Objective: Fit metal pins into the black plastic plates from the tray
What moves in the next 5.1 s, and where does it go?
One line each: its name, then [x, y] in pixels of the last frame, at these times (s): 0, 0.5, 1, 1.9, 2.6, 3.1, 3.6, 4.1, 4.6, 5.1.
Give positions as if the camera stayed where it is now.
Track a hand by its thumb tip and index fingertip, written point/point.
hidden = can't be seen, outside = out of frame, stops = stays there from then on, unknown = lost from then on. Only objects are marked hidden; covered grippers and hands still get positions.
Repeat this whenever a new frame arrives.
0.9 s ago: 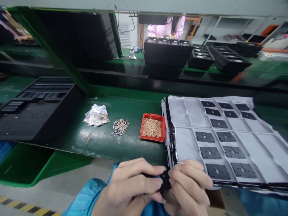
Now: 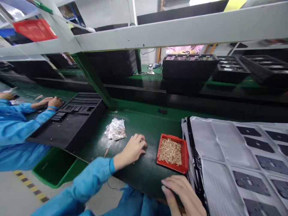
black plastic plate: [251, 183] [251, 183] [251, 183] [251, 183] [251, 183] [248, 177] [213, 187] [185, 190] [185, 190] [190, 190]
small metal pin: hidden [163, 166] [163, 167] [145, 147] [203, 200] outside [236, 208] [202, 194] [203, 193] [205, 195]
left hand: [148, 143]/[147, 139] [167, 162]/[172, 166] [167, 159]/[169, 161] [140, 148]/[143, 152] [255, 191]/[236, 171] [251, 179]/[246, 165] [226, 193]/[223, 193] [186, 193]/[197, 183] [190, 192]/[197, 183] [190, 184]/[196, 181]
right hand: [168, 186]/[164, 187] [170, 177]/[166, 170] [168, 178]/[162, 172] [169, 167]/[167, 160] unknown

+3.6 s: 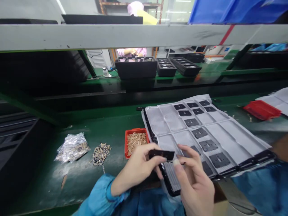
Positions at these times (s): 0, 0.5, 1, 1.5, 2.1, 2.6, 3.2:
black plastic plate: [161, 155] [142, 170] [141, 170] [145, 168] [145, 171] [144, 170] [144, 174]
small metal pin: [172, 161] [152, 165] [151, 164] [153, 164] [155, 164] [151, 161] hidden
left hand: [166, 155]/[165, 156] [140, 172]/[147, 159] [142, 169]/[147, 159] [141, 163]/[149, 158] [144, 171]/[150, 159] [137, 159]/[146, 162] [139, 162]/[150, 167]
right hand: [175, 163]/[175, 165] [148, 165]/[147, 170] [148, 164]/[147, 168] [148, 165]/[146, 167] [150, 166]/[150, 169] [151, 168]/[152, 161] [156, 172]/[154, 175]

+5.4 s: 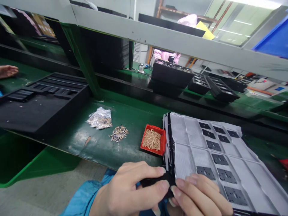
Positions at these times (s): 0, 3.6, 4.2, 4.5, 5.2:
black plastic plate: [158, 183] [157, 105] stops
small metal pin: hidden [109, 135] [128, 141] [129, 142] [136, 146]
left hand: [154, 192]/[165, 188] [112, 134]/[111, 134] [127, 135]/[122, 138] [127, 137]/[123, 140] [132, 146]/[136, 143]
right hand: [173, 191]/[171, 194] [136, 163]/[134, 162] [131, 147]/[127, 149] [131, 149]/[126, 151] [136, 149]/[132, 151]

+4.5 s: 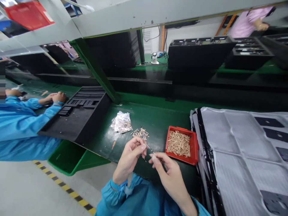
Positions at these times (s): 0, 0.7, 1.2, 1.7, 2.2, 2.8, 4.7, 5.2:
black plastic plate: [275, 203] [275, 203] [275, 203] [275, 203] outside [214, 177] [201, 173] [196, 181]
small metal pin: [150, 149] [159, 156] [153, 145] [208, 181] outside [227, 184] hidden hidden
left hand: [148, 145]/[143, 147] [154, 155]/[158, 153] [149, 141]/[159, 126] [274, 193]/[247, 167] [267, 181]/[252, 176] [205, 179]/[206, 173] [187, 155]/[185, 164] [190, 154]/[181, 164]
right hand: [153, 158]/[149, 159] [159, 159]/[155, 161] [176, 159]/[171, 151] unknown

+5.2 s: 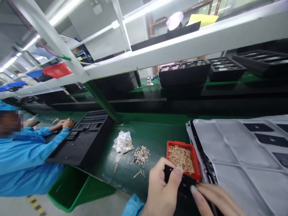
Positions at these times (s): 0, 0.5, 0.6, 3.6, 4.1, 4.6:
black plastic plate: [182, 189] [187, 192] [192, 203] outside [160, 115] [180, 114]
left hand: [181, 165]/[176, 178] [184, 196]/[190, 198] [185, 205]/[196, 210] outside [166, 110]/[163, 106] [143, 173]/[139, 182]

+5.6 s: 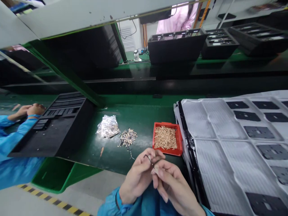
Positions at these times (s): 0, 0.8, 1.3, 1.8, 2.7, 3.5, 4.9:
black plastic plate: [266, 205] [266, 205] [235, 194] [246, 188] [201, 178] [208, 182] [195, 190]
small metal pin: [150, 160] [140, 164] [205, 197] outside [225, 184] hidden hidden
left hand: [153, 161]/[153, 162] [139, 166]/[132, 140] [252, 198]/[231, 170] [255, 193]/[249, 190] [214, 181]/[216, 177] [209, 171]/[203, 180] [192, 175]/[192, 194]
right hand: [156, 168]/[153, 177] [161, 155]/[152, 153] unknown

